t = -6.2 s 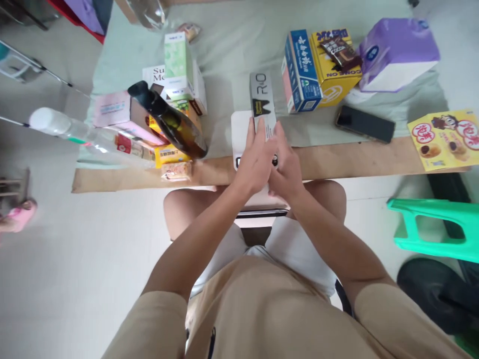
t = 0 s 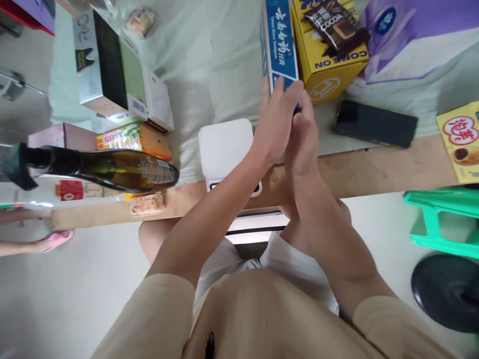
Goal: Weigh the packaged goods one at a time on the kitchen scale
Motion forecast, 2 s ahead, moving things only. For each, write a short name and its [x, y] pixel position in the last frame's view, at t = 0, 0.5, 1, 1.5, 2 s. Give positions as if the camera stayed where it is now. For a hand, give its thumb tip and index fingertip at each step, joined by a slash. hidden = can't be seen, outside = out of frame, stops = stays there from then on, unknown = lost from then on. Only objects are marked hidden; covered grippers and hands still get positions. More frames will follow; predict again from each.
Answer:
blue toothpaste box: [280, 45] [226, 131] [220, 149] [223, 144] [223, 144]
left hand: [282, 82]/[293, 74] [234, 203]/[238, 158] [223, 224]/[231, 180] [185, 172]/[177, 195] [193, 178]/[183, 196]
right hand: [290, 112]/[305, 75] [242, 220]/[247, 162] [241, 221]/[236, 183] [286, 145]/[285, 178] [276, 139]/[275, 171]

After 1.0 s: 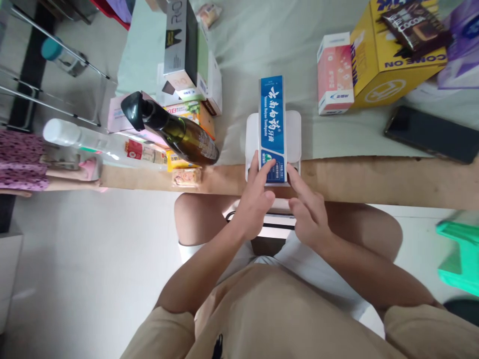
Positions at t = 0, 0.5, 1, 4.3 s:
blue toothpaste box: [273, 130] [171, 26] stops
left hand: [275, 193]/[280, 159] [241, 144]/[223, 167] [247, 150]/[230, 168] [199, 213]/[205, 232]
right hand: [285, 197]/[284, 162] [346, 131]/[333, 167] [333, 126]/[322, 158] [363, 168]/[349, 170]

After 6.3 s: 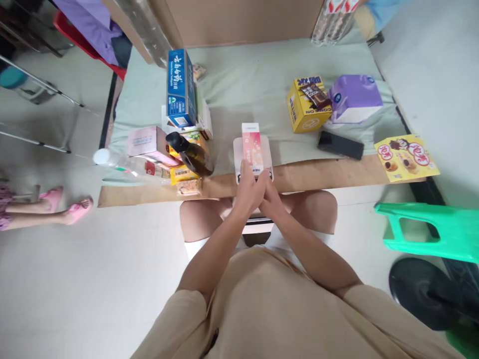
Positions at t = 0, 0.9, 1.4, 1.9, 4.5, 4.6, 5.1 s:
pink and white toothpaste box: [252, 149] [217, 118] stops
brown cocoa snack packet: [314, 96] [314, 96] [314, 96] [314, 96] hidden [311, 93] [283, 111]
left hand: [265, 170]/[252, 157] [226, 185]/[216, 196] unknown
right hand: [246, 189]/[248, 171] [281, 166]/[286, 178] [282, 165]/[284, 176] [279, 170]/[278, 174] unknown

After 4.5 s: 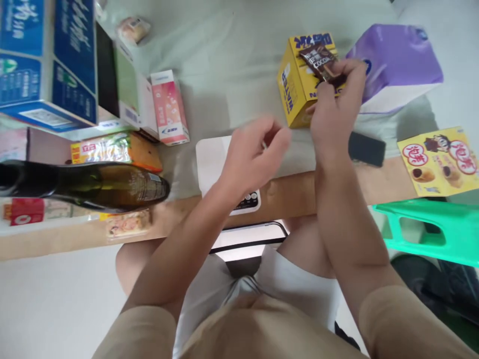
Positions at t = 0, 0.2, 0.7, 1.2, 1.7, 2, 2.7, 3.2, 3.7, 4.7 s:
brown cocoa snack packet: hidden [322, 62] [275, 98] [234, 128] [228, 164] [228, 167] [228, 167] [228, 167] [228, 167] [200, 164]
left hand: [282, 131]/[272, 151] [311, 75]/[316, 99] [309, 50]/[311, 75] [234, 152]/[236, 127] [224, 196]/[223, 166] [184, 184]/[182, 202] [184, 180]/[187, 200] [182, 182]/[187, 202] [219, 184]/[216, 175] [216, 197]/[206, 172]

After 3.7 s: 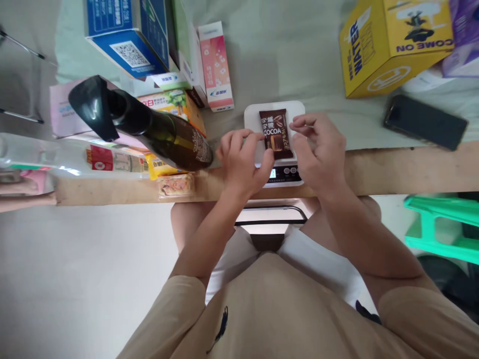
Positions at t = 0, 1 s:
brown cocoa snack packet: [275, 134] [250, 128]
left hand: [271, 148]/[264, 141] [267, 161]/[257, 134]
right hand: [293, 135]/[291, 130] [262, 142]/[256, 136]

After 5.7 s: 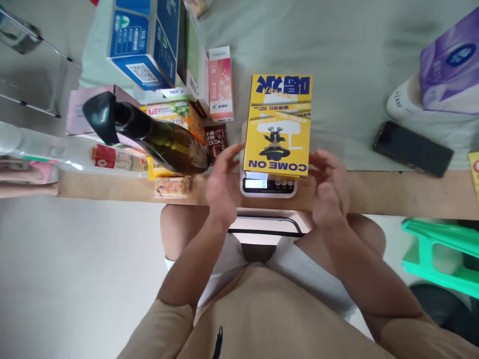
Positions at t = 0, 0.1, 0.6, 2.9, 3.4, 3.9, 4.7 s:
yellow COME ON WATER box: [278, 126] [278, 126] [278, 126] hidden hidden [278, 57] hidden
left hand: [211, 180]/[242, 152] [216, 191]/[231, 182] [228, 169]/[213, 189] unknown
right hand: [314, 180]/[311, 155] [338, 161]/[322, 161] [357, 149]/[325, 164] unknown

